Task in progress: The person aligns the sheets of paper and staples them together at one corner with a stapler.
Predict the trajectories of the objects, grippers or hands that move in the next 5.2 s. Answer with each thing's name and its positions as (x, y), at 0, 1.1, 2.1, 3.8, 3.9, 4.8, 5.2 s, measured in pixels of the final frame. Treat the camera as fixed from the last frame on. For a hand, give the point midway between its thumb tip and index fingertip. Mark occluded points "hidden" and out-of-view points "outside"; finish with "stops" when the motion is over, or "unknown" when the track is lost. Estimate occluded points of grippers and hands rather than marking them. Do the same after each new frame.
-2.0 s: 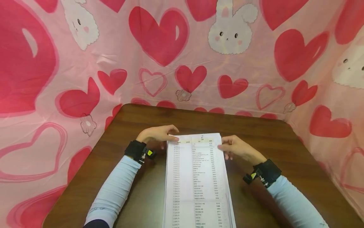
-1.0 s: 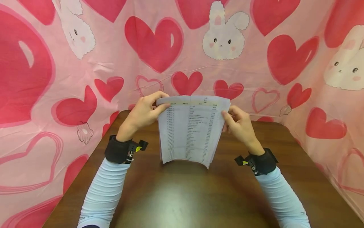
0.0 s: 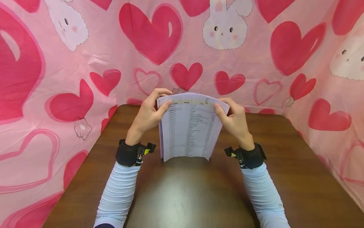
stack of printed paper sheets: (189, 128) (185, 130) (187, 132) (178, 184) (177, 184) (172, 185) (172, 185)
left hand: (168, 101) (167, 108) (170, 113) (180, 147) (180, 146) (187, 135) (192, 134)
right hand: (214, 106) (202, 118) (199, 123) (191, 156) (193, 152) (195, 141) (196, 138)

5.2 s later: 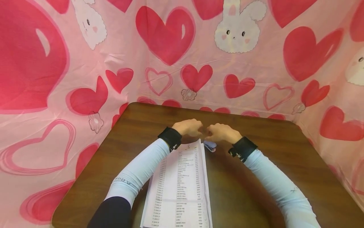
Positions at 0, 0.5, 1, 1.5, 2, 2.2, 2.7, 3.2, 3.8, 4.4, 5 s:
stack of printed paper sheets: (179, 184) (179, 184) (179, 184) (179, 184) (179, 184) (179, 182) (179, 182) (179, 182) (180, 178) (184, 181) (186, 178)
small lavender stapler: (210, 146) (210, 145) (203, 138) (201, 135) stops
left hand: (199, 134) (198, 135) (195, 135) (189, 124) (186, 136) (185, 140) (178, 146) (175, 146) (176, 142) (185, 145) (184, 143)
right hand: (204, 139) (206, 140) (198, 133) (197, 126) (192, 140) (195, 143) (197, 149) (197, 148) (199, 144) (204, 145) (204, 143)

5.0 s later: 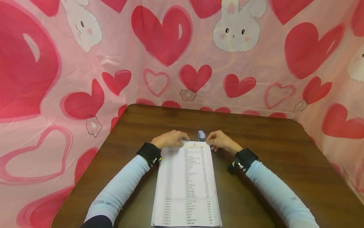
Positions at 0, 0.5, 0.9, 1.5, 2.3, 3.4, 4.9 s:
left hand: (184, 145) (184, 143) (182, 138) (196, 129) (200, 135) (198, 137) (199, 138)
right hand: (204, 144) (204, 142) (206, 136) (202, 130) (200, 134) (203, 138) (201, 128)

